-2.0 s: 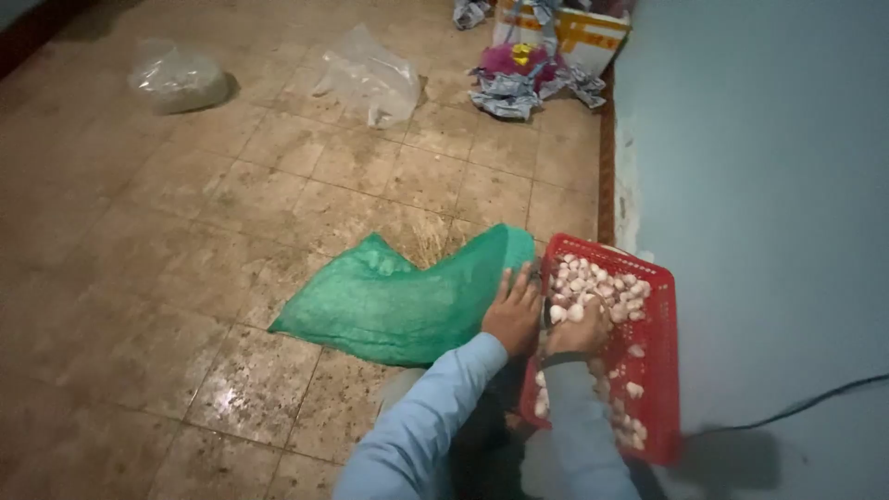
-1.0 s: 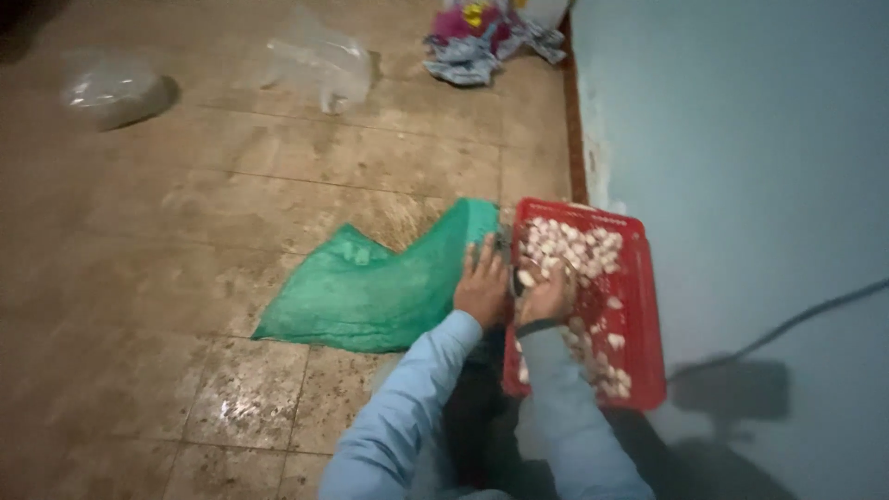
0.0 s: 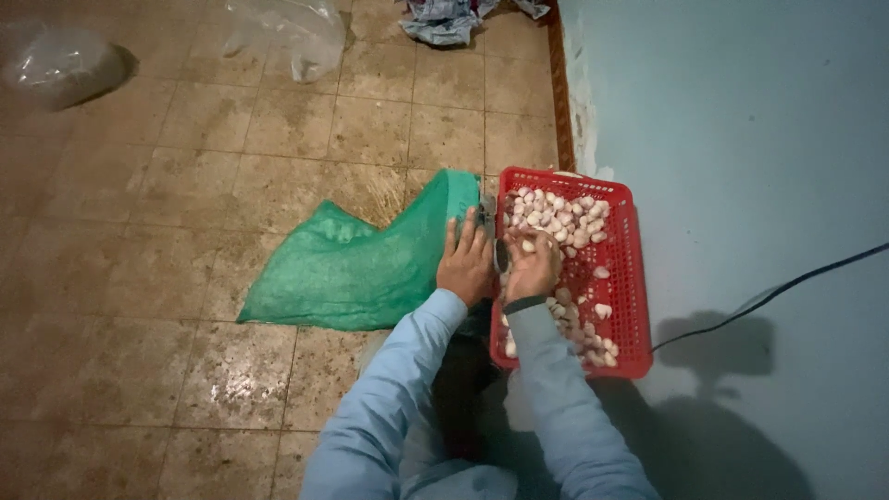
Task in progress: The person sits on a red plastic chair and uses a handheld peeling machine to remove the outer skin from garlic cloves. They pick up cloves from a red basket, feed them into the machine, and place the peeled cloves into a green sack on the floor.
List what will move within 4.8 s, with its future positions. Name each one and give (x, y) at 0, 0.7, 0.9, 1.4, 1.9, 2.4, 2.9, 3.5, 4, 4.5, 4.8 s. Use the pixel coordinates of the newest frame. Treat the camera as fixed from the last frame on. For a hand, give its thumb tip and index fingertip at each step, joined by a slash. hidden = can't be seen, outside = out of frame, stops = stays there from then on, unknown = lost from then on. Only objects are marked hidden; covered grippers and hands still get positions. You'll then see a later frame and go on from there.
handful of garlic cloves: hidden hidden hidden (526, 290) (540, 295) (564, 278) (524, 250) (527, 242) (527, 254) hidden hidden
right hand: (543, 231)/(534, 230) (534, 226)/(523, 224) (552, 221)/(554, 208) (511, 303)/(523, 286) (529, 306)/(531, 288) (573, 261)/(568, 255) (547, 230)/(547, 227) (552, 230)/(544, 222) (554, 232)/(538, 243) (546, 222)/(537, 222) (549, 225)/(527, 224)

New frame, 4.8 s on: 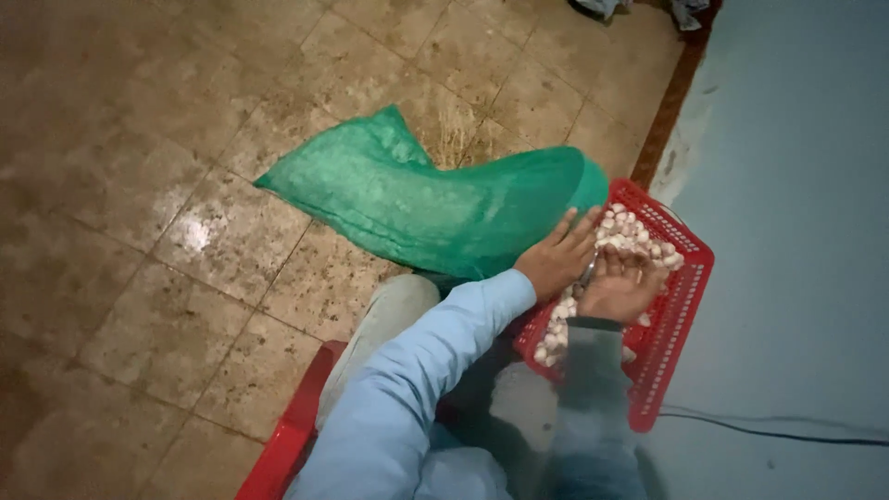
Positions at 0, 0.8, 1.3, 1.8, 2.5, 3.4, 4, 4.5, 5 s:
handful of garlic cloves: hidden hidden hidden (586, 310) (650, 313) (628, 276) (631, 266) (643, 279) (641, 272)
right hand: (666, 270)/(640, 258) (637, 247)/(660, 232) (571, 288)/(581, 266) (572, 315)/(579, 298) (696, 292)/(662, 305) (669, 267)/(641, 270) (678, 269)/(657, 256) (679, 283)/(664, 278) (691, 268)/(664, 250)

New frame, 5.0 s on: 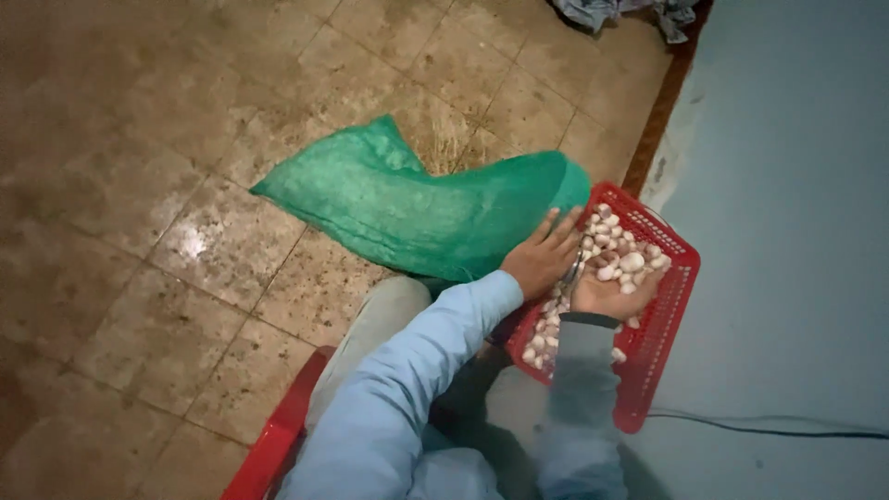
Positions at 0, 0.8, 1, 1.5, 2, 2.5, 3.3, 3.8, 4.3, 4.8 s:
handful of garlic cloves: (624, 269) (613, 267) (611, 270) (614, 269) (608, 267) (582, 272) hidden hidden hidden hidden
handful of garlic cloves: hidden hidden hidden hidden hidden hidden hidden hidden (580, 329) (602, 321)
right hand: (670, 265)/(645, 248) (658, 263)/(635, 251) (658, 269)/(644, 247) (657, 263)/(642, 251) (646, 267)/(633, 250) (650, 269)/(634, 244) outside (591, 307)/(619, 290) (566, 327)/(583, 319) (620, 304)/(620, 298)

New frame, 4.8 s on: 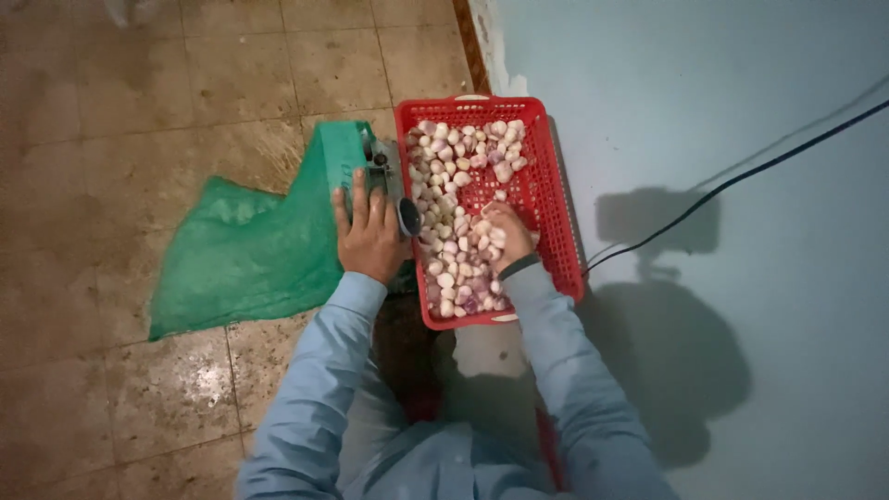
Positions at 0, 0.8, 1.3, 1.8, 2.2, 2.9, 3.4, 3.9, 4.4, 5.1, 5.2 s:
handful of garlic cloves: (489, 239) (443, 199) (434, 201) (432, 202) (433, 204) hidden hidden hidden hidden hidden hidden
handful of garlic cloves: hidden hidden hidden hidden hidden hidden hidden (479, 255) (504, 244) (463, 210) (453, 211)
right hand: (493, 213)/(491, 208) (468, 179)/(465, 173) (461, 176)/(460, 168) (462, 179)/(462, 170) (451, 191)/(460, 178) (419, 225)/(416, 216) (472, 226)/(466, 201) (469, 263)/(467, 247) (488, 245)/(497, 232) (473, 182)/(468, 196) (461, 179)/(456, 187)

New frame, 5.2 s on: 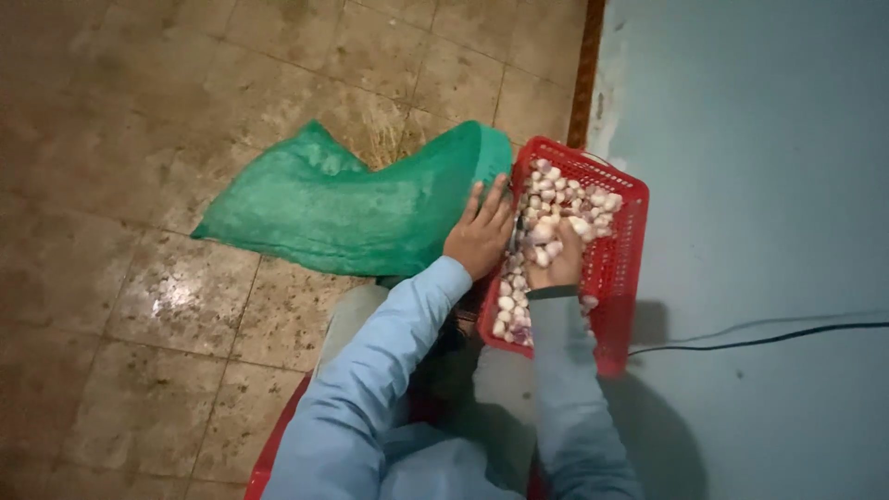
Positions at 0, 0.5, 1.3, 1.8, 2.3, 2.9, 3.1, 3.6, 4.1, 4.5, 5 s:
handful of garlic cloves: (546, 242) (549, 242) (551, 238) (559, 226) (569, 223) (572, 226) (576, 226) hidden hidden hidden hidden
handful of garlic cloves: hidden hidden hidden hidden hidden hidden hidden hidden hidden (513, 297) (530, 289)
right hand: (568, 217)/(558, 222) (575, 221)/(561, 221) (587, 219)/(576, 212) (582, 220)/(572, 209) (576, 220)/(566, 210) (574, 222)/(560, 209) (564, 220)/(567, 206) (577, 219)/(566, 206) (508, 309)/(516, 278) (496, 304)/(508, 282) (516, 294)/(523, 285)

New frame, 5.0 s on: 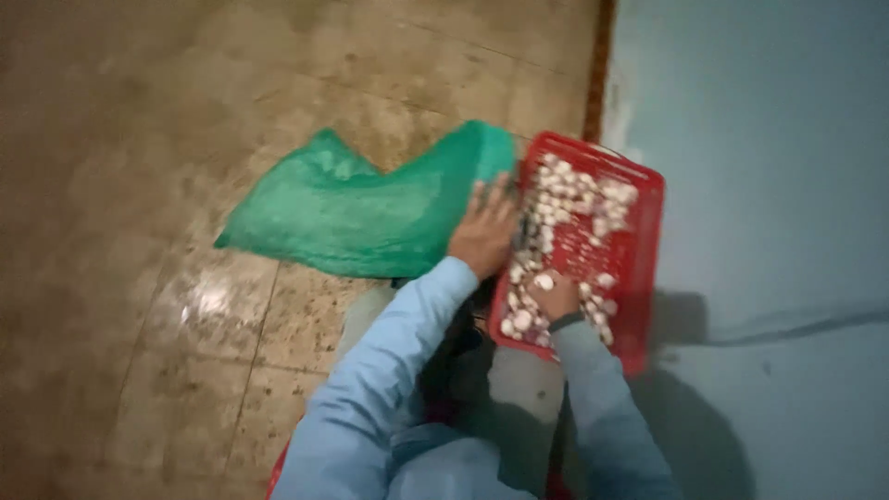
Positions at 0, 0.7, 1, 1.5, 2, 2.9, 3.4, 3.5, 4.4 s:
handful of garlic cloves: (545, 282) (548, 246) (543, 236) (547, 219) (541, 220) (543, 219) (539, 221) (531, 225) hidden
left hand: (512, 220)/(521, 201) (507, 214)/(503, 204) stops
right hand: (531, 288)/(538, 278) (572, 212)/(554, 219) (567, 205)/(548, 211) (589, 201)/(560, 196) (585, 210)/(560, 200) (581, 214)/(555, 206) (569, 213)/(549, 209) (570, 209)/(552, 207) (583, 218)/(563, 195)

